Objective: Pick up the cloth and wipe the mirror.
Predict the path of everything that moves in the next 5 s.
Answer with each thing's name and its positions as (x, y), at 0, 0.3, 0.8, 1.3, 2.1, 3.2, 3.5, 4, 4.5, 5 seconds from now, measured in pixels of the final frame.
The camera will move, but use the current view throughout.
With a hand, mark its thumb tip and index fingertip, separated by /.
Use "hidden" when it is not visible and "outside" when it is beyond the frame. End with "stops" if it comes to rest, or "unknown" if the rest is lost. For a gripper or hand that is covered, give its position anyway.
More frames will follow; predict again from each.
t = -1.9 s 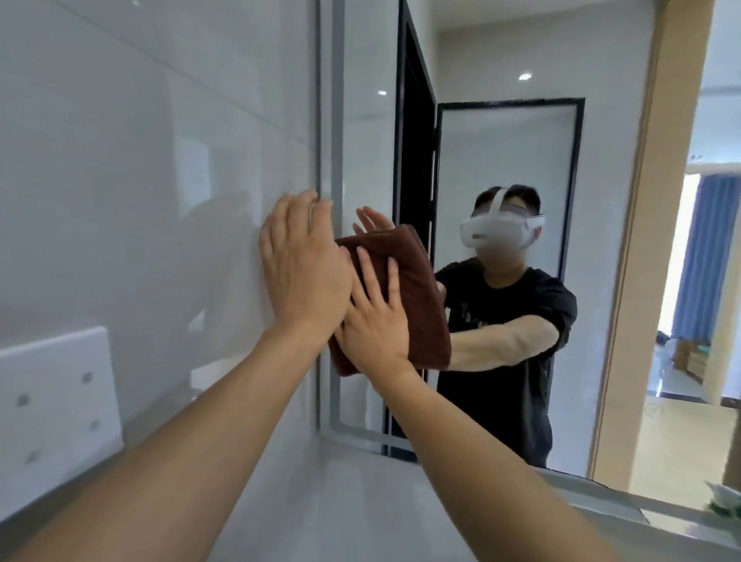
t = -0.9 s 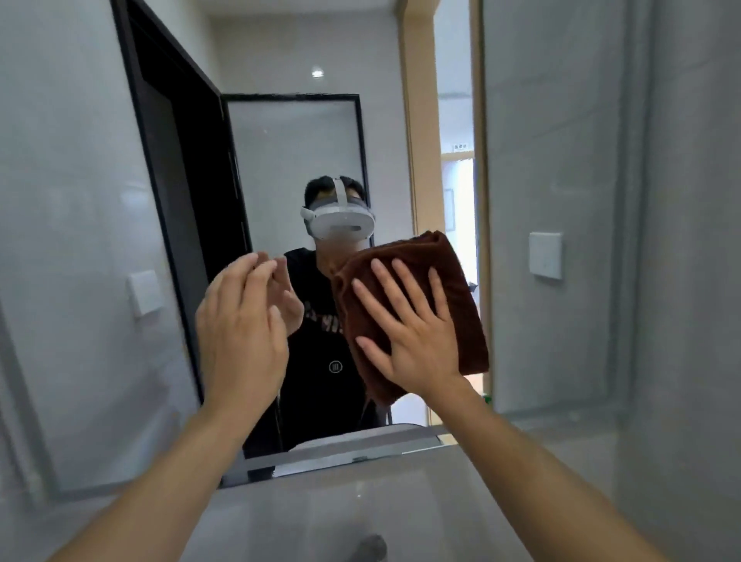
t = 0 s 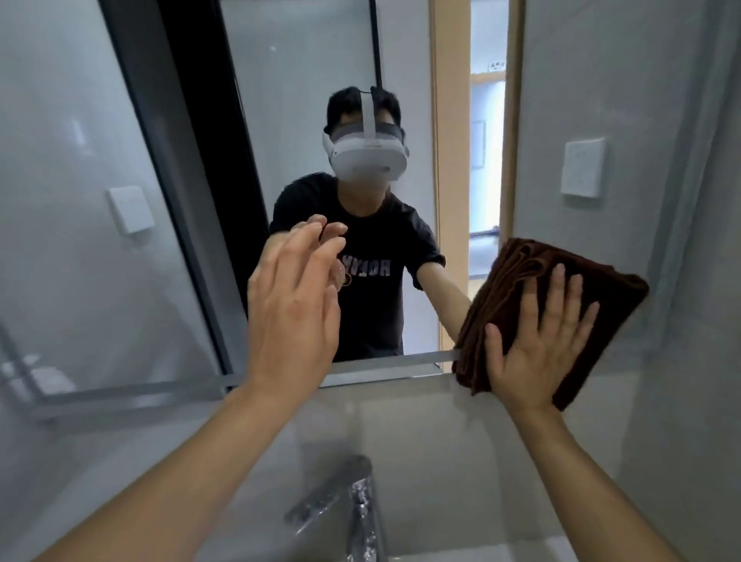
folded brown cloth: (548, 322) (373, 343) (123, 376) (104, 353) (438, 1) outside outside outside outside outside
left hand: (321, 291)/(334, 240) (164, 310)/(170, 252) outside outside (139, 127)/(137, 50) outside outside outside outside outside
right hand: (495, 313)/(535, 272) (320, 353)/(329, 303) (76, 408)/(36, 364) (44, 388)/outside (374, 7)/outside outside outside outside outside outside

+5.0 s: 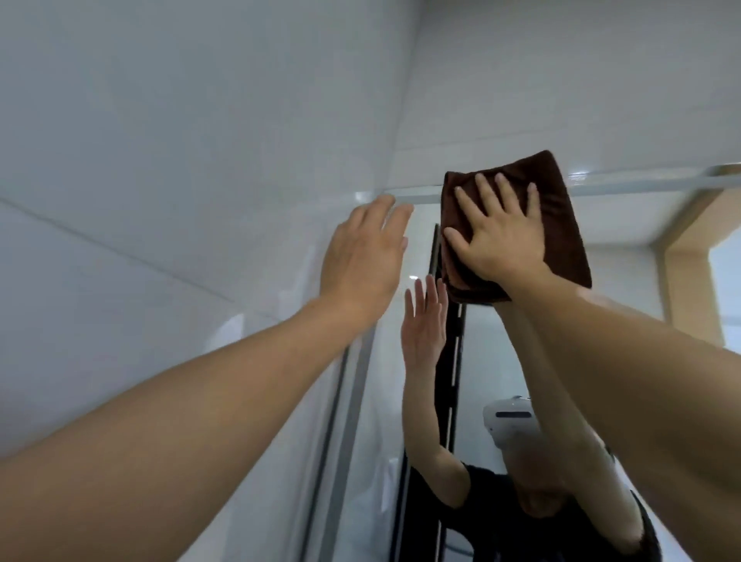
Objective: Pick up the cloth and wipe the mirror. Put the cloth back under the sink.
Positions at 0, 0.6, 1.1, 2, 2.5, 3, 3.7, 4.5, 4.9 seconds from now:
folded brown cloth: (513, 229) (405, 379) outside outside hidden hidden hidden hidden hidden
left hand: (397, 236)/(402, 204) (347, 268)/(357, 238) (416, 487)/(418, 452) outside outside outside unknown
right hand: (448, 227)/(462, 188) (340, 383)/(351, 331) outside outside outside outside unknown

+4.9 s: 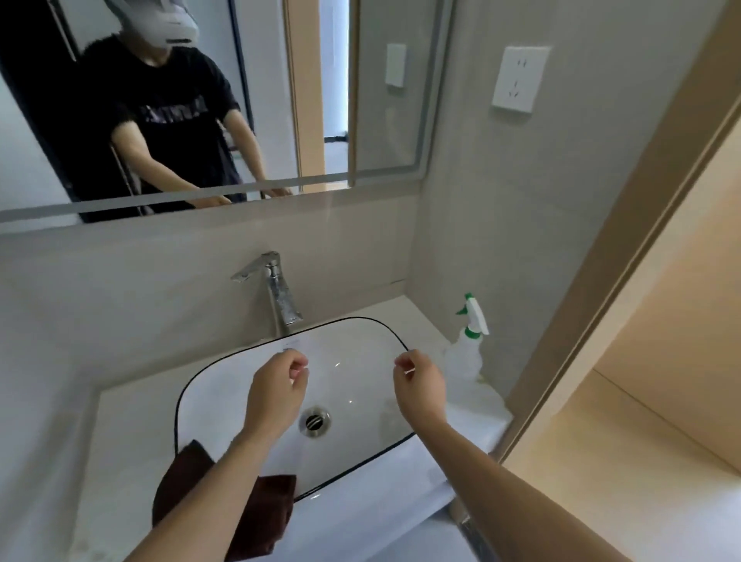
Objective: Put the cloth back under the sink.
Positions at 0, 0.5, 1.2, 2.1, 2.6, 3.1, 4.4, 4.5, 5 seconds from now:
white spray bottle with green trigger: (465, 350) (465, 350) (461, 335) outside (159, 43) (263, 47) (369, 72) (384, 84) (443, 222)
left hand: (301, 372)/(307, 368) (445, 336)/(448, 320) (440, 341)/(445, 328) outside outside outside (343, 94)/(335, 91) (352, 109)/(348, 105) (411, 239)/(420, 217)
right hand: (403, 370)/(396, 364) (477, 380)/(498, 358) (447, 358)/(467, 341) outside (140, 55)/(135, 14) (252, 62)/(240, 26) (345, 76)/(367, 60) (356, 90)/(378, 77) (431, 234)/(447, 227)

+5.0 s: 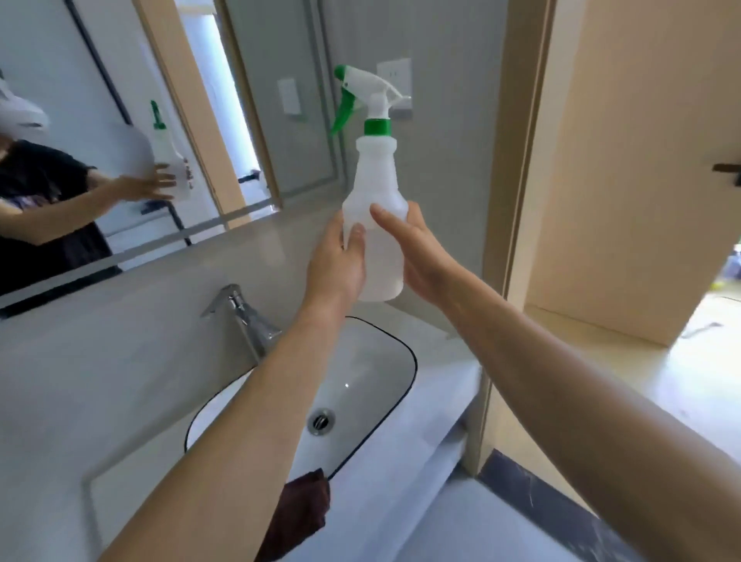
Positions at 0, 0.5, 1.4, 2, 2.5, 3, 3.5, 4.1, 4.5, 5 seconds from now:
white spray bottle with green trigger: (375, 203) (517, 363) (473, 528) (398, 505) (396, 496) stops
left hand: (356, 222)/(357, 206) (483, 364)/(481, 353) (459, 517)/(455, 497) (388, 506)/(379, 493) (390, 504)/(379, 487) (370, 509)/(381, 495) (372, 512)/(383, 496) (363, 521)/(379, 500) (402, 503)/(420, 491) (483, 441)/(504, 434)
right hand: (369, 212)/(379, 209) (515, 370)/(508, 360) (477, 519)/(463, 513) (398, 493)/(396, 491) (397, 495)/(394, 473) (434, 474)/(421, 467) (430, 478)/(419, 468) (430, 481)/(423, 467) (461, 482)/(452, 467) (567, 452)/(549, 431)

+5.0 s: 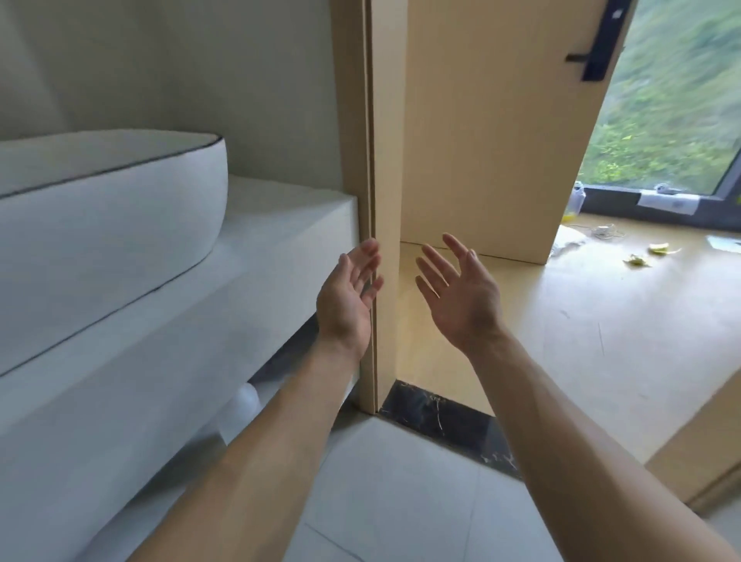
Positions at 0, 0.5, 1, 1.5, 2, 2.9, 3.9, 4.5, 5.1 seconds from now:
folded brown cloth: hidden hidden hidden hidden hidden hidden outside (437, 324) (313, 518)
left hand: (344, 255)/(377, 242) outside outside outside unknown
right hand: (465, 251)/(440, 236) outside outside outside outside outside (527, 30)/(512, 22) (465, 305)/(458, 300) (370, 437)/(363, 435)

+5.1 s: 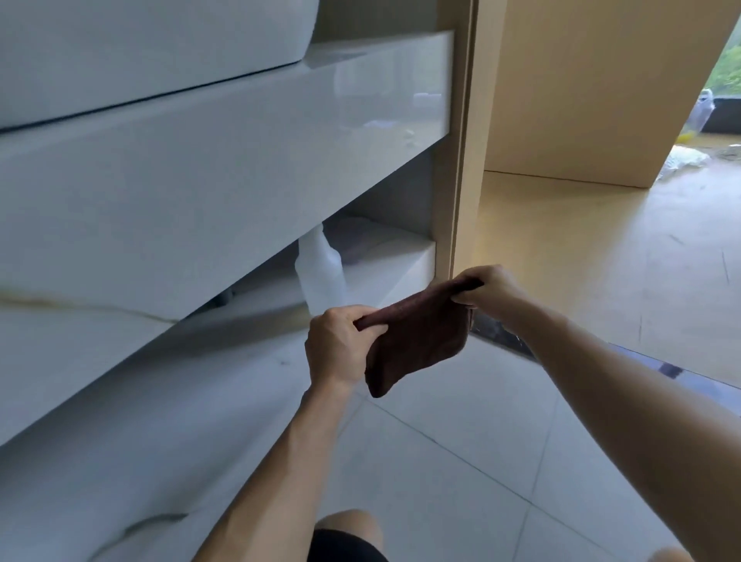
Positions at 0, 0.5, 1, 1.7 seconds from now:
folded brown cloth: (417, 334) (293, 378) (237, 375) (236, 377)
left hand: (385, 325)/(385, 315) (236, 366)/(231, 372) (170, 367)/(162, 368) (227, 375)/(200, 363)
right hand: (460, 302)/(454, 297) (319, 319)/(314, 317) (251, 333)/(238, 291) (250, 364)/(246, 337)

